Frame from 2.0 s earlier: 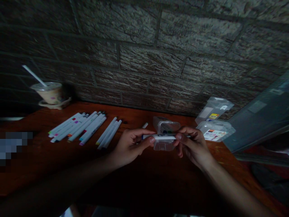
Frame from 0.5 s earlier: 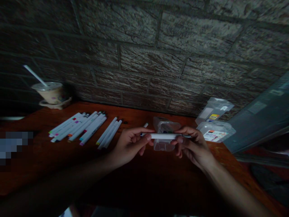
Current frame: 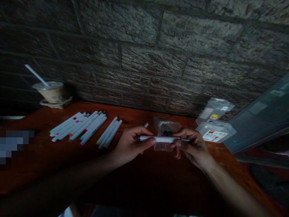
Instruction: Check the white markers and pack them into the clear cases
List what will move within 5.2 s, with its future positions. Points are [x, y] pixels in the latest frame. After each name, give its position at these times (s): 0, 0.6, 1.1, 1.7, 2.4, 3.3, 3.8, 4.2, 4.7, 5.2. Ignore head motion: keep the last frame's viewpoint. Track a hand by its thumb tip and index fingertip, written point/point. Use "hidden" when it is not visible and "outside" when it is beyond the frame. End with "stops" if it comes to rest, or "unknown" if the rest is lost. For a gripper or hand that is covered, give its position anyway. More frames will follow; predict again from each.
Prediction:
left hand: [157, 141]/[154, 138] [153, 138]/[158, 135] [148, 136]/[157, 131] [153, 138]/[158, 132] [157, 141]/[155, 138] [148, 132]/[158, 131] [155, 137]/[157, 134] [157, 142]/[157, 140] [153, 138]/[158, 135] [146, 134]/[157, 130]
right hand: [176, 143]/[174, 137] [179, 136]/[179, 134] [182, 134]/[182, 135] [179, 135]/[182, 140] [175, 141]/[177, 143] [182, 132]/[183, 137] [176, 140]/[175, 136] [176, 139]/[177, 136] [179, 137]/[179, 135] [181, 134]/[181, 137]

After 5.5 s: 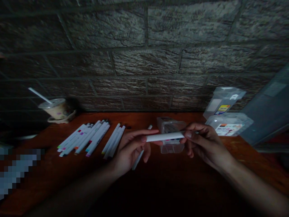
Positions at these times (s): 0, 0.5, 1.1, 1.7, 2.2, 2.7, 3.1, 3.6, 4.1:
left hand: [148, 137]/[158, 131] [157, 139]/[160, 134] [159, 144]/[160, 140] [153, 138]/[161, 132] [150, 132]/[160, 130] [159, 142]/[159, 139] [157, 141]/[163, 135] [151, 138]/[160, 131] [160, 142]/[159, 140]
right hand: [185, 133]/[186, 136] [182, 137]/[184, 139] [181, 140]/[178, 134] [186, 132]/[187, 136] [185, 136]/[182, 131] [180, 142]/[179, 139] [185, 135]/[186, 134] [184, 132]/[187, 137] [180, 138]/[182, 143]

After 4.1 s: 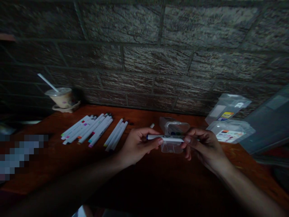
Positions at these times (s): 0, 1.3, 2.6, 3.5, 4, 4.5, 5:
white marker with blue cap: [173, 139] [174, 135] [172, 136] [168, 148] [170, 161] [173, 166] [169, 160]
left hand: [163, 141]/[162, 138] [158, 134]/[164, 129] [162, 138]/[161, 134] [164, 149]/[164, 140] [171, 166]/[176, 157] [171, 166]/[177, 160] [167, 162]/[170, 154]
right hand: [184, 138]/[185, 143] [191, 130]/[190, 137] [183, 137]/[181, 130] [173, 161]/[173, 155] [172, 163]/[164, 155] [169, 166]/[165, 157] [169, 162]/[167, 156]

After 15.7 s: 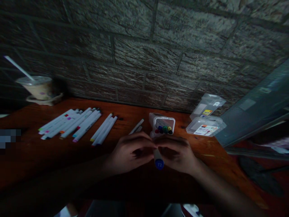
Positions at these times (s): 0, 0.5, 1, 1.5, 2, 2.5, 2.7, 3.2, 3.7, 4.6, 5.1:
white marker with blue cap: [158, 156] [158, 156] [158, 154] [157, 154] [157, 154] [157, 155] [157, 155] [153, 148] [163, 137] [162, 142] [165, 137]
left hand: [155, 154]/[158, 149] [155, 156]/[158, 150] [154, 155]/[158, 149] [154, 155]/[158, 149] [154, 156]/[158, 150] [155, 156]/[158, 149] [155, 156]/[158, 149] [154, 153]/[155, 147] [152, 142]/[149, 136] [155, 152]/[155, 149] [156, 157]/[156, 150]
right hand: [155, 154]/[152, 149] [155, 155]/[153, 149] [155, 155]/[153, 149] [155, 156]/[153, 150] [155, 156]/[153, 149] [155, 155]/[153, 148] [155, 155]/[153, 149] [155, 155]/[153, 149] [169, 139]/[171, 137] [166, 149]/[166, 144] [173, 133]/[174, 136]

